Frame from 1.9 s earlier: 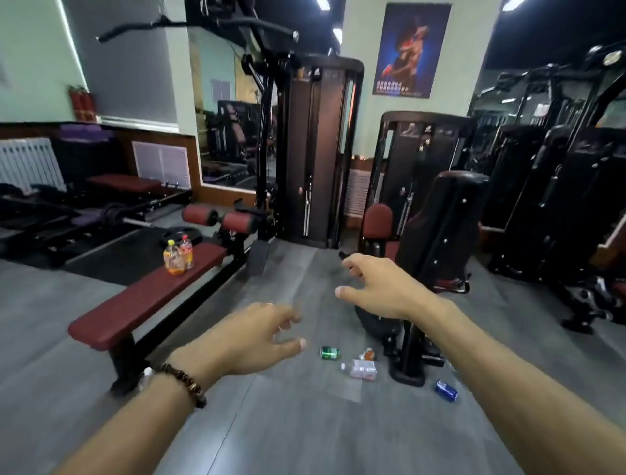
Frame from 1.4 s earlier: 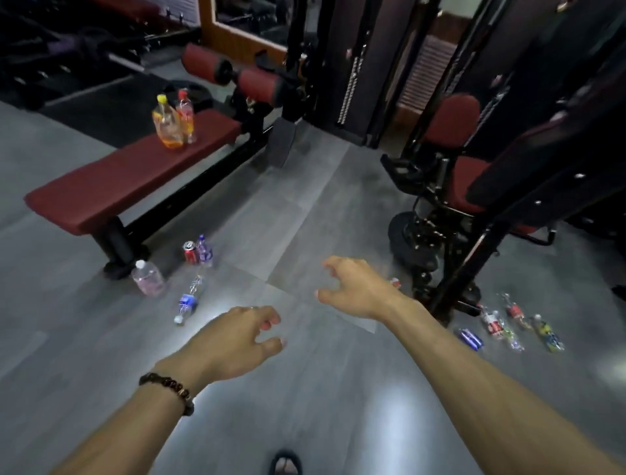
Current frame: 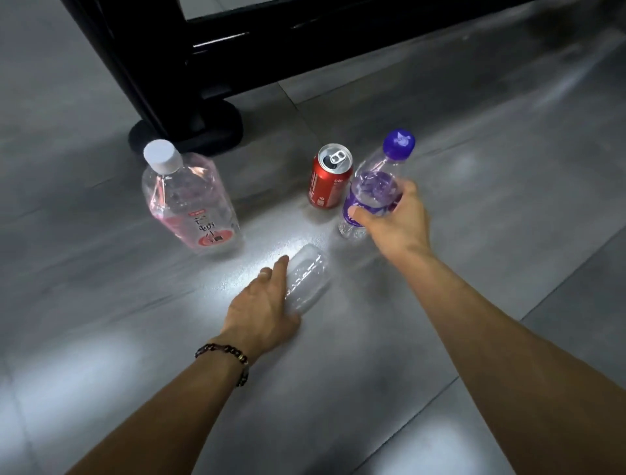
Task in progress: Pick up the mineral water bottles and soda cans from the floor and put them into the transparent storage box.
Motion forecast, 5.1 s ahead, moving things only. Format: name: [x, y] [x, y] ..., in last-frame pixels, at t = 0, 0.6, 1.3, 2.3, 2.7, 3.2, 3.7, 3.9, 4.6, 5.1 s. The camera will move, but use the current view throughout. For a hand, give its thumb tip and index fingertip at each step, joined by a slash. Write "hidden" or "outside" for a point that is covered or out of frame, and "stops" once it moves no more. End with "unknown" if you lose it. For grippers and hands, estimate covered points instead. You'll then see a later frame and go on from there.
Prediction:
clear water bottle with blue label: [296, 290] outside hidden outside stops
water bottle with purple cap and label: [373, 191] [338, 442] hidden outside stops
wide clear bottle with pink label: [191, 203] [191, 203] [191, 203] [191, 203] [191, 203] [191, 203] [191, 203] [199, 202] [210, 217] [87, 340]
red cola can: [331, 176] [331, 176] [331, 176] [331, 176] [331, 176] [331, 176] [331, 176] [333, 186] [303, 203] [272, 260]
right hand: [349, 210]/[382, 183] outside unknown

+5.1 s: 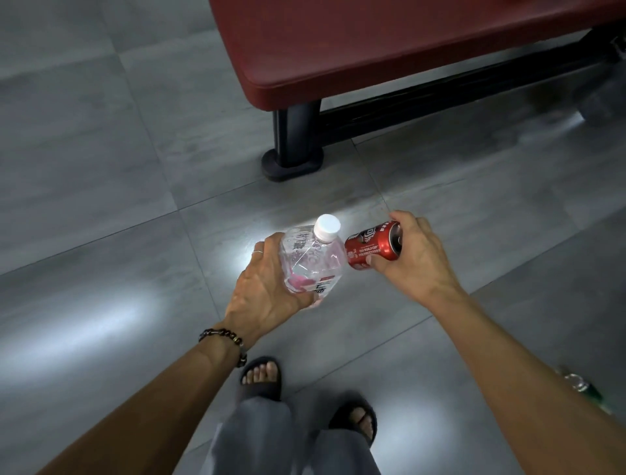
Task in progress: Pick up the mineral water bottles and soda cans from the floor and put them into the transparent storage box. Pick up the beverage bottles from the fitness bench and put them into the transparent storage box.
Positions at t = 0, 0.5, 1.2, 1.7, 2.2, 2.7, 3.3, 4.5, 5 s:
wide clear bottle with pink label: [313, 261] [260, 384] outside outside outside stops
red cola can: [374, 245] [335, 302] outside outside outside stops
left hand: [321, 296]/[291, 237] outside/[196, 454] outside outside outside outside outside/[610, 115] outside outside
right hand: [369, 258]/[391, 209] [320, 438]/[334, 350] outside outside outside outside outside outside outside

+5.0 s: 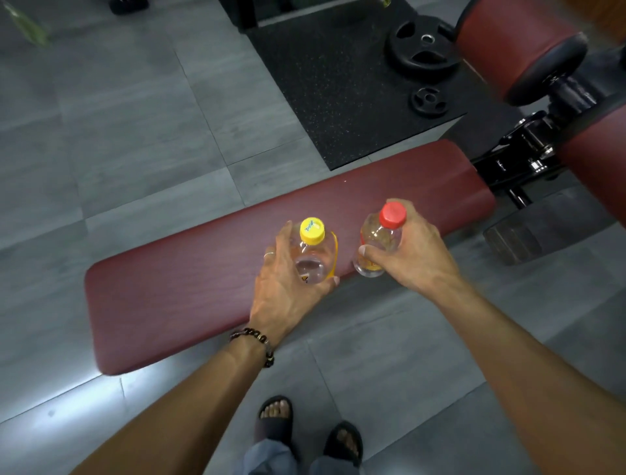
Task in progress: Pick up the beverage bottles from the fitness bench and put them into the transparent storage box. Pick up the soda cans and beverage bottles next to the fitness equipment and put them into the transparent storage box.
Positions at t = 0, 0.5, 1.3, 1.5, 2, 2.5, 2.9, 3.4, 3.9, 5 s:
yellow-capped iced tea bottle: [314, 255] [193, 474] outside outside outside outside stops
red-capped bottle with orange label: [379, 240] [262, 386] outside outside outside outside stops
left hand: [339, 281]/[295, 224] outside outside unknown
right hand: [359, 250]/[383, 203] [226, 474]/[234, 409] outside unknown

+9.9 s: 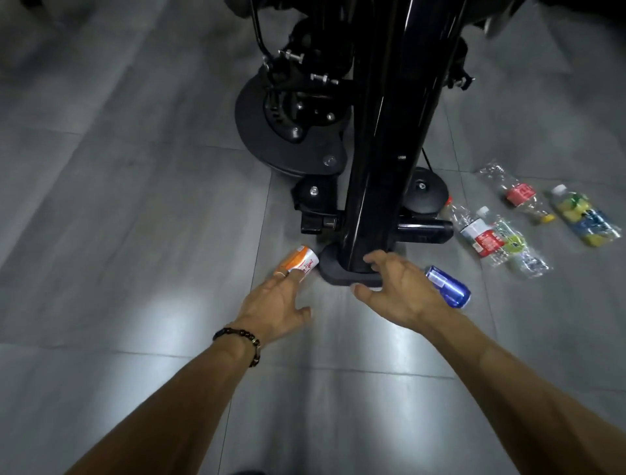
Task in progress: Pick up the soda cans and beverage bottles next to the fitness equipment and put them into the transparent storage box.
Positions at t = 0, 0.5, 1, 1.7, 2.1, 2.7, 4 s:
orange and white soda can: [298, 262] [306, 272] [398, 299] [351, 328] [218, 420] hidden hidden
blue Pepsi can: [448, 287] [448, 287] [435, 281] [408, 269] [237, 288] hidden hidden
left hand: [311, 306]/[302, 266] [305, 294]/[303, 258] [397, 322]/[405, 284] [363, 371]/[355, 304] outside/[120, 422] unknown
right hand: [351, 284]/[363, 254] [357, 281]/[367, 257] [426, 294]/[452, 267] [393, 297]/[411, 261] [200, 389]/[257, 270] unknown

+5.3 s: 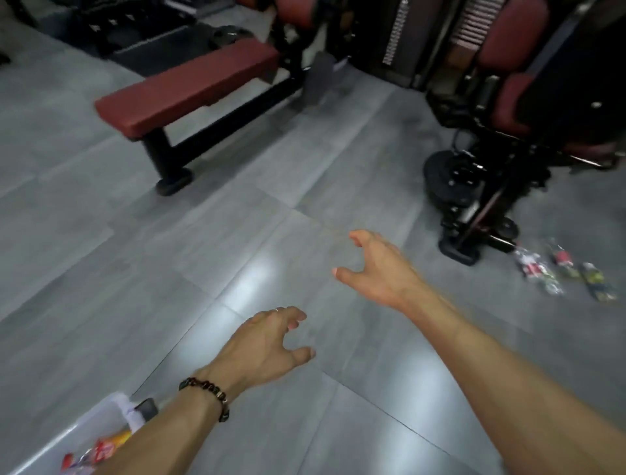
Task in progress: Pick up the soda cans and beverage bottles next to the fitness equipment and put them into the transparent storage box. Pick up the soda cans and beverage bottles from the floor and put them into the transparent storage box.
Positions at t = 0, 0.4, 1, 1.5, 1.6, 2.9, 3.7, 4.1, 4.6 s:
red cola can: hidden [515, 470] [515, 470] [515, 470] [519, 474] [505, 401] [267, 424] outside outside
red cola can: hidden hidden outside outside outside [614, 426] [313, 404] outside outside
left hand: [319, 345]/[311, 309] [523, 354]/[511, 316] outside outside/[566, 465] outside/[561, 466] [564, 426]/[574, 397] [287, 474]/[260, 430] outside outside
right hand: [331, 267]/[349, 229] [571, 302]/[596, 280] outside outside outside [600, 419]/[619, 419] [303, 429]/[311, 375] outside/[59, 474] outside

